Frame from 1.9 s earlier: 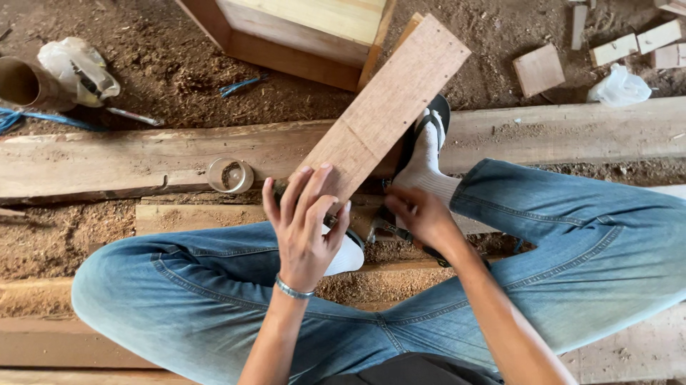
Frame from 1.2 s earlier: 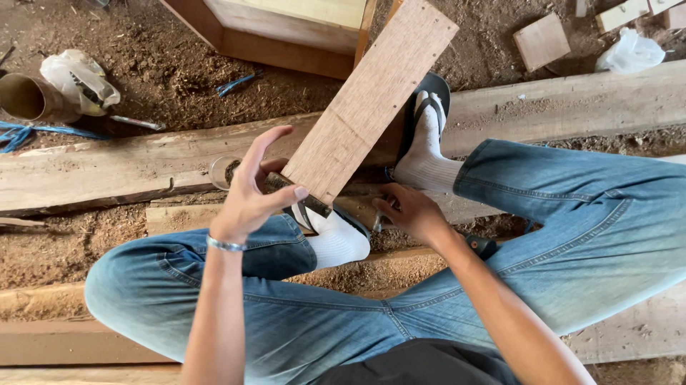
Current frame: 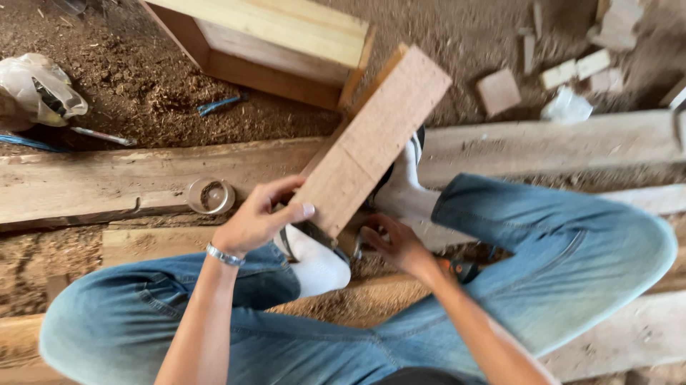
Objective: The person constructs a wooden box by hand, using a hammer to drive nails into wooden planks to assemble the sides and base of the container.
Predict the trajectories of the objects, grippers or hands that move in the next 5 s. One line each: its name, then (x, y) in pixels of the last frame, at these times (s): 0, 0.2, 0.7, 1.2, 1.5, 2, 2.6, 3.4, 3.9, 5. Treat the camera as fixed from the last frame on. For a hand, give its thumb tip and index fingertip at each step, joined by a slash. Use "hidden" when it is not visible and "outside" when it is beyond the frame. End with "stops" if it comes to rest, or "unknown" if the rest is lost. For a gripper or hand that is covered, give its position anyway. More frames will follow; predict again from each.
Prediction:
reddish-brown wooden box: (367, 150) (344, 157) (311, 156) (308, 159) (313, 156) (324, 151) (362, 141) (371, 136) (370, 140) (353, 129)
left hand: (310, 211)/(316, 189) (307, 224)/(315, 200) (283, 248)/(290, 182) (314, 248)/(251, 196) (318, 243)/(257, 193) (317, 241)/(271, 192) (333, 228)/(286, 183) (334, 226)/(290, 186) (334, 224)/(290, 187) (311, 215)/(257, 177)
right hand: (367, 233)/(370, 227) (383, 211)/(384, 203) (339, 234)/(329, 155) (313, 245)/(288, 187) (315, 243)/(292, 185) (333, 235)/(303, 183) (373, 201)/(376, 183) (366, 191)/(376, 157) (365, 191)/(376, 158) (355, 186)/(355, 160)

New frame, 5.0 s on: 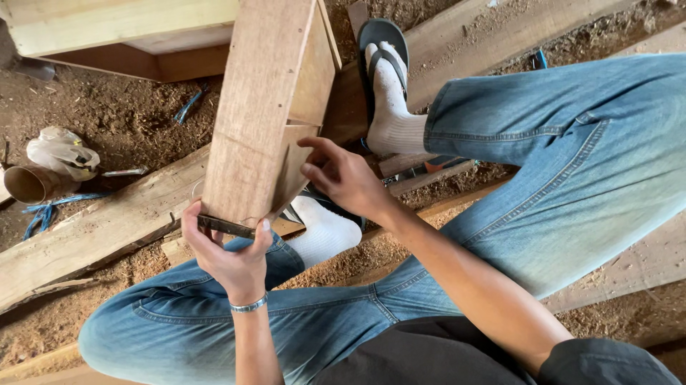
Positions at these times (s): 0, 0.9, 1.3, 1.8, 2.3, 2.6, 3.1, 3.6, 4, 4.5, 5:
reddish-brown wooden box: (273, 112) (327, 60) (352, 46) (391, 61) (320, 151) (297, 148) (278, 168) (286, 165) (283, 162) (277, 157) (296, 150)
left hand: (266, 218)/(198, 205) (346, 162)/(317, 132) (382, 132)/(368, 117) (407, 141)/(384, 79) (219, 213)/(184, 165) (236, 238)/(170, 196) (264, 259)/(176, 228) (262, 256)/(179, 223) (262, 257)/(176, 223) (234, 247)/(199, 209) outside/(51, 142)
right hand: (299, 172)/(300, 139) (337, 166)/(408, 104) (368, 126)/(437, 93) (466, 103)/(535, 20) outside outside outside outside outside outside (397, 40)/(366, 51)

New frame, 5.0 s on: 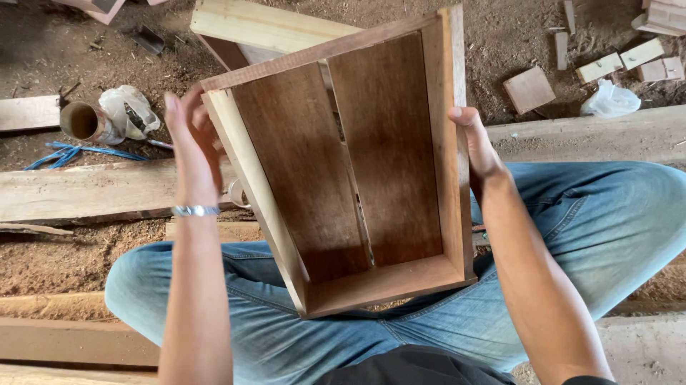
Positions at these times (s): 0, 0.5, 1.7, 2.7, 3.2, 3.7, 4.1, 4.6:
left hand: (172, 95)/(202, 87) (341, 17)/(321, 11) unknown
right hand: (457, 111)/(428, 117) (465, 110)/(437, 114) (464, 109)/(432, 106) (466, 114)/(430, 113) (470, 120)/(437, 107) (463, 118)/(437, 100) (468, 116)/(433, 102) (465, 116)/(430, 108)

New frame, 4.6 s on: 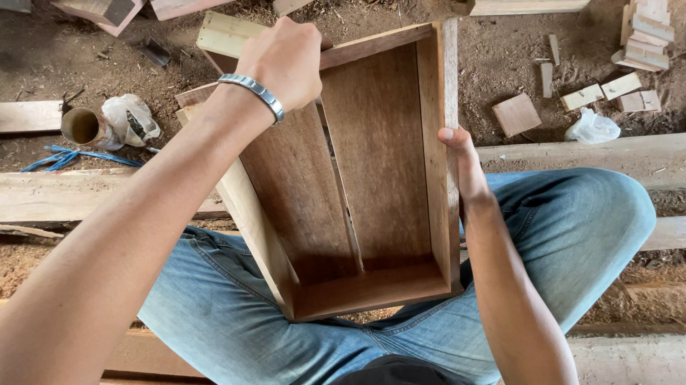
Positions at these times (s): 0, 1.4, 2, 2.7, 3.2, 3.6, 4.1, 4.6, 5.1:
reddish-brown wooden box: (338, 176) (295, 138) (278, 163) (275, 161) (286, 154) (297, 152) (291, 150) (274, 132) (265, 139)
left hand: (296, 68)/(299, 76) (290, 118)/(310, 88) (279, 143)/(295, 122) (279, 151)/(291, 127) (289, 159)/(299, 143) (296, 171)/(301, 161) (297, 171)/(304, 144) (323, 146)/(318, 114) (334, 132)/(333, 127)
right hand: (444, 134)/(415, 127) (366, 195)/(393, 124) (342, 209)/(356, 153) (349, 199)/(358, 143) (348, 187)/(356, 167) (345, 211)/(373, 172) (399, 186)/(397, 183) (407, 239)/(409, 229) (407, 247)/(401, 236)

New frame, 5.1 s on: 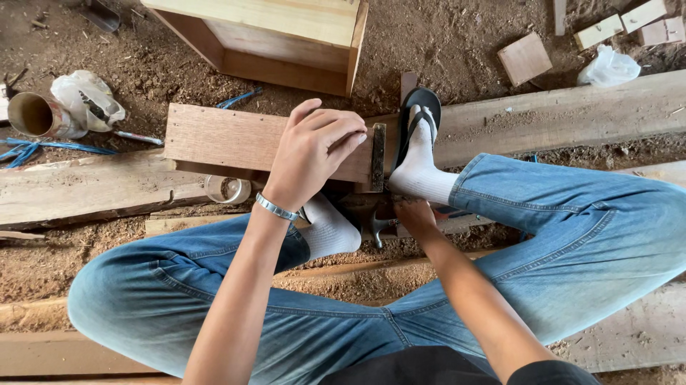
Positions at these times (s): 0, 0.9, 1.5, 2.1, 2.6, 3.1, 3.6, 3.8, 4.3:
reddish-brown wooden box: (274, 152) (266, 143) stops
claw hammer: (405, 220) (397, 233) (437, 246) (424, 134) (422, 132) (433, 135) (420, 137) (420, 129) (435, 122)
right hand: (408, 217)/(401, 206) (397, 241)/(406, 233) (459, 266)/(447, 246) (441, 164)/(451, 150) (442, 165)/(448, 154) (442, 164)/(458, 165) (435, 165)/(450, 163) (436, 165)/(443, 154) (440, 161)/(453, 161)

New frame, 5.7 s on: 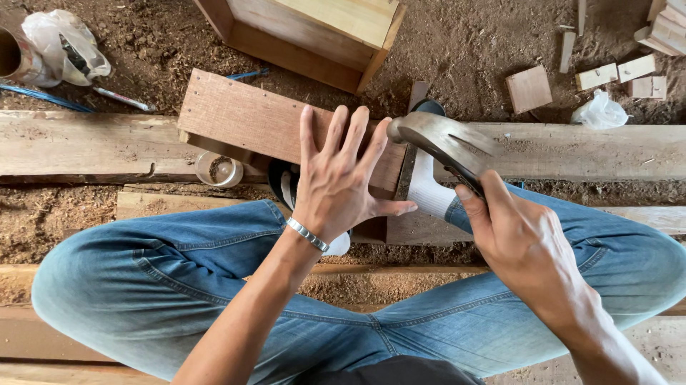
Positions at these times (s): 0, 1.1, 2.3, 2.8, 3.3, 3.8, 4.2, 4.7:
claw hammer: (456, 163) (494, 148) (523, 158) (540, 159) (468, 152) (474, 153) (484, 154) (477, 159)
left hand: (416, 212)/(383, 117) (416, 209)/(382, 118) (417, 212)/(382, 118) (417, 212)/(384, 119) (418, 211)/(386, 115) (414, 213)/(385, 115) (416, 215)/(386, 122) (413, 220)/(376, 129)
right hand: (464, 195)/(480, 192) (496, 190)/(503, 186) (508, 199)/(517, 209) (513, 193)/(524, 192) (489, 190)/(495, 201) (483, 191)/(491, 202) (483, 193)/(490, 205) (477, 194)/(491, 201)

